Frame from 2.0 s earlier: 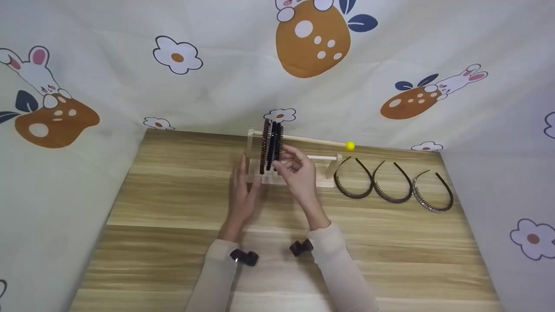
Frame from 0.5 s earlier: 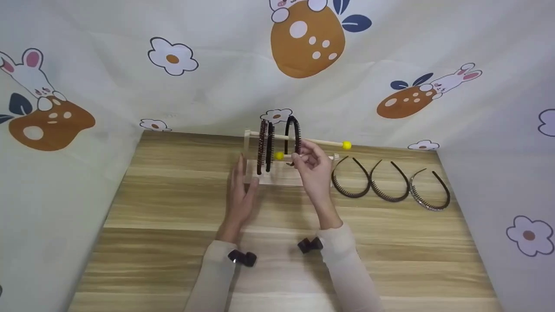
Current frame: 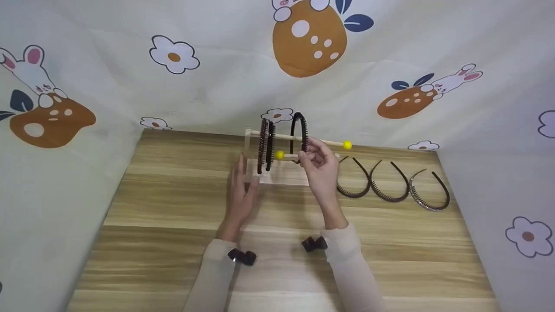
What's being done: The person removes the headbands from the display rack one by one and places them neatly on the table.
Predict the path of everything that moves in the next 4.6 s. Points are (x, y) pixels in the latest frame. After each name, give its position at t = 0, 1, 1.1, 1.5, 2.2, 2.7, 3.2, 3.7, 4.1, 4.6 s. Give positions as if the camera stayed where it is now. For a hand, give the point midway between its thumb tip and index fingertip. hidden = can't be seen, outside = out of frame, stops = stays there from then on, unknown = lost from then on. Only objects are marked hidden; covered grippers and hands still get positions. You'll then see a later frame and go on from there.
black toothed headband: (299, 138) (311, 136) (314, 136) (324, 134) (339, 133) (346, 132) (353, 131) (359, 131) (363, 137) (366, 142)
right hand: (300, 149) (313, 147) (316, 147) (325, 145) (339, 143) (347, 143) (354, 143) (360, 144) (363, 151) (369, 158)

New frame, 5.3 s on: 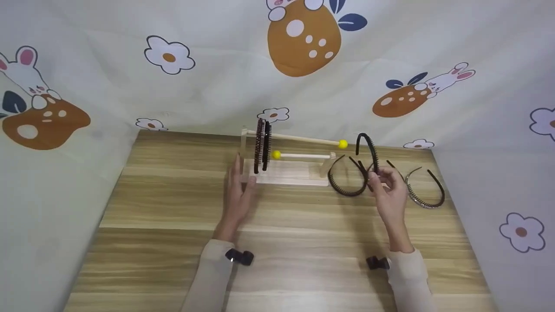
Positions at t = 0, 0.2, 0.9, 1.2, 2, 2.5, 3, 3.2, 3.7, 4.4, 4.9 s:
black toothed headband: (368, 156) (370, 160) (369, 174) (368, 182) (357, 210) (354, 222) stops
right hand: (369, 175) (372, 180) (373, 200) (374, 208) (371, 231) (367, 242) (366, 245) (366, 246) (366, 244) (361, 230) (349, 211)

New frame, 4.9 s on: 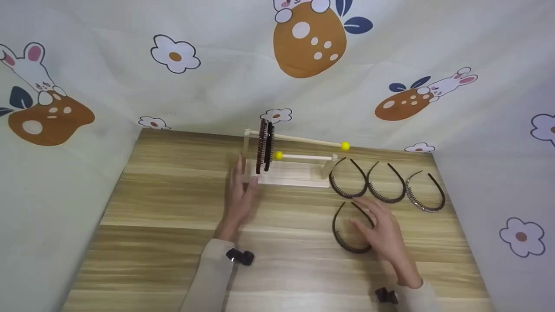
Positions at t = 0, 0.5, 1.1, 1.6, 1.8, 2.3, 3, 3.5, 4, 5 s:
right hand: (349, 213) (337, 195) (320, 182) (302, 177) (294, 176) (284, 170) (268, 159) (264, 158) (264, 157) (278, 151)

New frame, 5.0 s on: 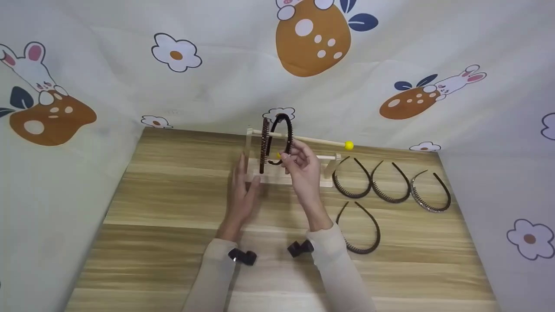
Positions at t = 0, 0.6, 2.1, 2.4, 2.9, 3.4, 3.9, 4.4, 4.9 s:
thick black toothed headband: (279, 140) (285, 134) (317, 130) (325, 130) (336, 130) (345, 129) (357, 131) (364, 135) (368, 145)
right hand: (281, 151) (288, 147) (320, 144) (328, 143) (339, 144) (350, 143) (361, 144) (367, 148) (369, 158)

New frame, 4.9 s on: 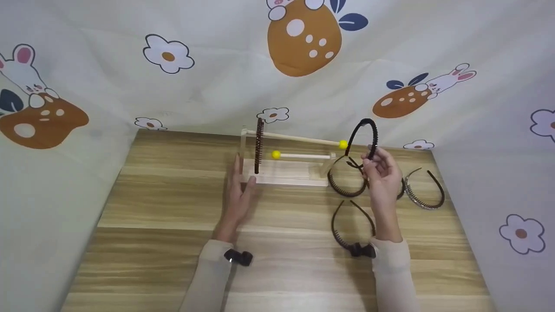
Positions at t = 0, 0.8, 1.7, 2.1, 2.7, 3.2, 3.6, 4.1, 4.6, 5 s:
thick black toothed headband: (362, 144) (373, 162) (384, 181) (388, 196) (397, 208) (405, 218) (401, 226) (398, 230) stops
right hand: (363, 157) (371, 174) (392, 200) (397, 217) (404, 234) (413, 243) (411, 251) (409, 255) (408, 252) (411, 243)

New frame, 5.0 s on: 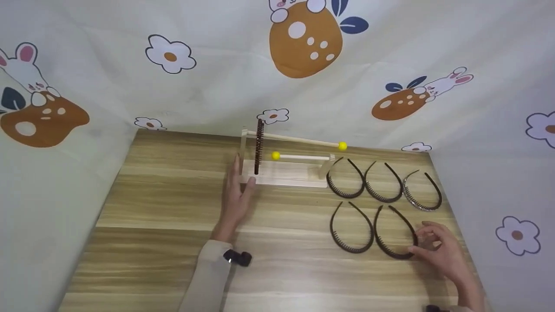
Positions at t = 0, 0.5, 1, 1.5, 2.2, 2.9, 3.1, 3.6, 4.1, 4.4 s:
right hand: (409, 244) (391, 222) (371, 193) (338, 175) (299, 164) (262, 154) (255, 154) stops

